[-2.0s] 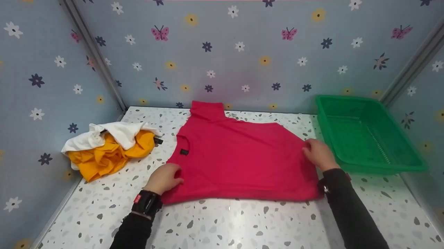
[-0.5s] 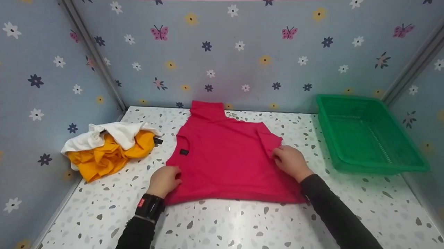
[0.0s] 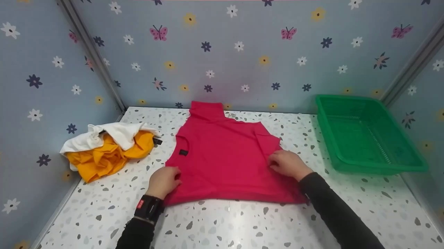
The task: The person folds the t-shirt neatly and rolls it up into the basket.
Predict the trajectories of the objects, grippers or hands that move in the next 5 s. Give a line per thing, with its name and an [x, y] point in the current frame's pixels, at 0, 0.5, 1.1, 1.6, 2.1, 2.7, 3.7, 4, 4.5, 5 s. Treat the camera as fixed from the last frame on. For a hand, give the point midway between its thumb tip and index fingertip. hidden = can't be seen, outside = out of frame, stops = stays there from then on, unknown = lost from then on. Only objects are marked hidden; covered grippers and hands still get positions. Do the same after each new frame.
right hand: [265, 162] [274, 142] [274, 144] [272, 142] [291, 124] [294, 119] [284, 142] [284, 142] [280, 152] [288, 160]

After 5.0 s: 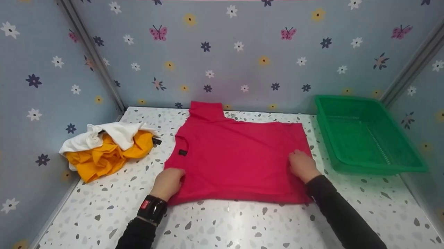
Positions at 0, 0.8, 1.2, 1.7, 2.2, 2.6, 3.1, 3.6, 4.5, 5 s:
red t-shirt: [236, 159] [237, 153] [237, 149] [237, 149] [237, 149] [236, 149] [237, 149] [236, 149] [237, 151] [237, 155]
left hand: [176, 177] [182, 166] [182, 160] [182, 157] [170, 154] [160, 157] [157, 161] [162, 162] [163, 161] [164, 171]
right hand: [287, 160] [287, 150] [284, 145] [284, 150] [287, 154] [302, 162] [304, 168] [302, 170] [315, 184] [319, 192]

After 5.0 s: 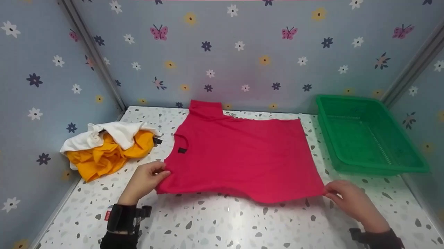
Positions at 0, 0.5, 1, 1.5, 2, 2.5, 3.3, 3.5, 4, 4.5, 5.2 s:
left hand: [164, 170] [162, 175] [161, 164] [158, 145] [165, 135] [170, 129] [173, 128] [174, 128] [175, 130] [173, 137] [170, 158]
right hand: [319, 192] [319, 198] [320, 190] [318, 175] [316, 168] [313, 163] [308, 158] [308, 158] [307, 158] [306, 158] [305, 172]

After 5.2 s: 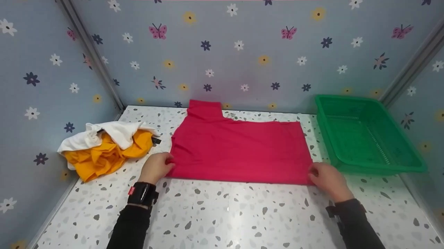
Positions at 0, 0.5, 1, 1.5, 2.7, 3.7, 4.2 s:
red t-shirt: [238, 149] [238, 149] [238, 149] [238, 153] [237, 162] [237, 168] [237, 169]
left hand: [169, 158] [167, 169] [165, 171] [163, 174] [159, 186] [157, 194] [159, 193]
right hand: [304, 171] [303, 181] [303, 180] [305, 186] [310, 197] [312, 205] [311, 206]

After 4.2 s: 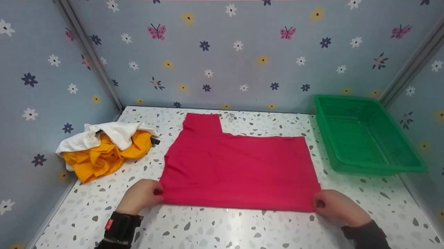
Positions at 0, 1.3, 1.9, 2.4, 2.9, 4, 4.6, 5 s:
left hand: [158, 194] [154, 198] [173, 173] [174, 174] [174, 175] [174, 175] [170, 147] [167, 137]
right hand: [311, 206] [312, 211] [303, 190] [298, 155] [300, 141] stops

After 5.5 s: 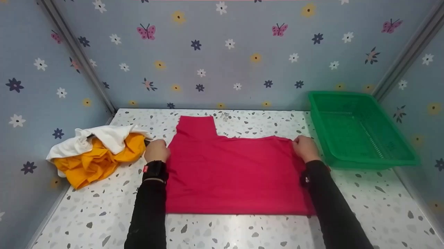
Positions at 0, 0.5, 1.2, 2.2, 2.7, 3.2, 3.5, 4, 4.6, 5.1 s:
left hand: [161, 145] [161, 147] [167, 154] [189, 187] [188, 190] [174, 160] [170, 147] stops
right hand: [290, 141] [290, 140] [294, 145] [287, 162] [282, 174] stops

